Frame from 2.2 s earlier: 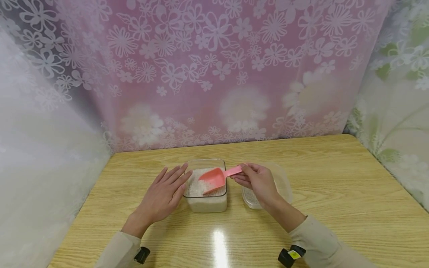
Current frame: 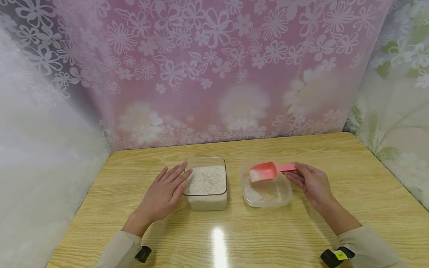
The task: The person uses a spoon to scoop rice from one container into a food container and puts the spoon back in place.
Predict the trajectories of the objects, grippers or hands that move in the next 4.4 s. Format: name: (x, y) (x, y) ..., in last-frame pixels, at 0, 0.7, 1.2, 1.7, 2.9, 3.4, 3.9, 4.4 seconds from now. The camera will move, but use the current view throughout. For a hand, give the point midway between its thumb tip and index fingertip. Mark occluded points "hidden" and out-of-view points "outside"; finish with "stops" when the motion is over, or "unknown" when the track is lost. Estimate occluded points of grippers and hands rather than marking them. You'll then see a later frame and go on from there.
pink plastic scoop: (268, 171) (264, 172) (266, 172) (269, 173) (280, 174) (276, 160) (257, 158) (235, 164)
right hand: (296, 163) (291, 162) (293, 162) (297, 161) (305, 162) (311, 151) (291, 149) (265, 150)

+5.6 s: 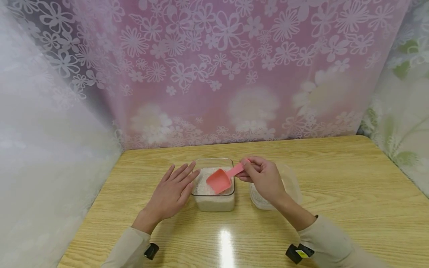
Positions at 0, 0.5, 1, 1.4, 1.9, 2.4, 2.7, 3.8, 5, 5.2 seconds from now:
pink plastic scoop: (222, 179) (218, 182) (218, 181) (219, 180) (226, 174) (242, 167) (256, 165) (286, 171) (292, 171) (293, 172)
right hand: (245, 162) (242, 166) (244, 167) (247, 168) (256, 163) (273, 159) (287, 158) (318, 166) (324, 164) (324, 165)

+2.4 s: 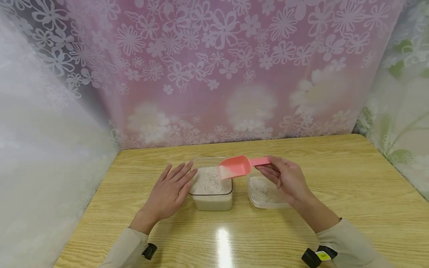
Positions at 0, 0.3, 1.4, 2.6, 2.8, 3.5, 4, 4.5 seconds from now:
pink plastic scoop: (240, 166) (253, 164) (284, 170) (289, 169) (290, 170) (291, 176) (290, 173) (285, 164)
right hand: (270, 158) (285, 157) (315, 165) (321, 163) (321, 164) (322, 168) (323, 166) (321, 160)

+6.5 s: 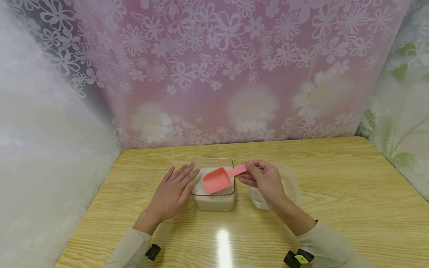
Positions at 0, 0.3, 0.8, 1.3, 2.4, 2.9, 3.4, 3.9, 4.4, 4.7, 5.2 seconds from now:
pink plastic scoop: (221, 179) (218, 181) (212, 182) (211, 182) (223, 176) (238, 170) (261, 166) (286, 174) (289, 181) (291, 181) (297, 179)
right hand: (249, 164) (245, 165) (237, 168) (237, 169) (252, 167) (267, 162) (292, 161) (317, 169) (321, 173) (322, 173) (330, 172)

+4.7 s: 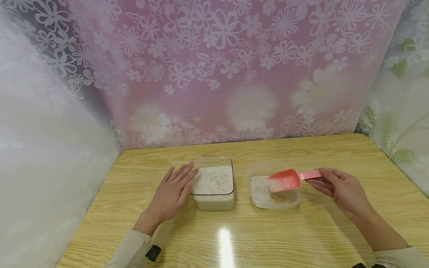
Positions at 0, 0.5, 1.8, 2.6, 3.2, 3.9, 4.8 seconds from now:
pink plastic scoop: (290, 179) (296, 178) (298, 178) (296, 173) (270, 161) (237, 166) (219, 180)
right hand: (321, 171) (329, 170) (330, 166) (330, 163) (306, 153) (267, 153) (241, 162)

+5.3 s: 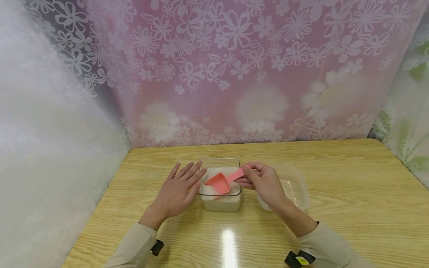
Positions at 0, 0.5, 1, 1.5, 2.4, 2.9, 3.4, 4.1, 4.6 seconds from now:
pink plastic scoop: (222, 182) (222, 182) (226, 179) (231, 175) (267, 167) (297, 175) (303, 186) (300, 190) (307, 189)
right hand: (246, 168) (249, 168) (256, 168) (261, 165) (300, 162) (331, 172) (339, 180) (334, 180) (342, 179)

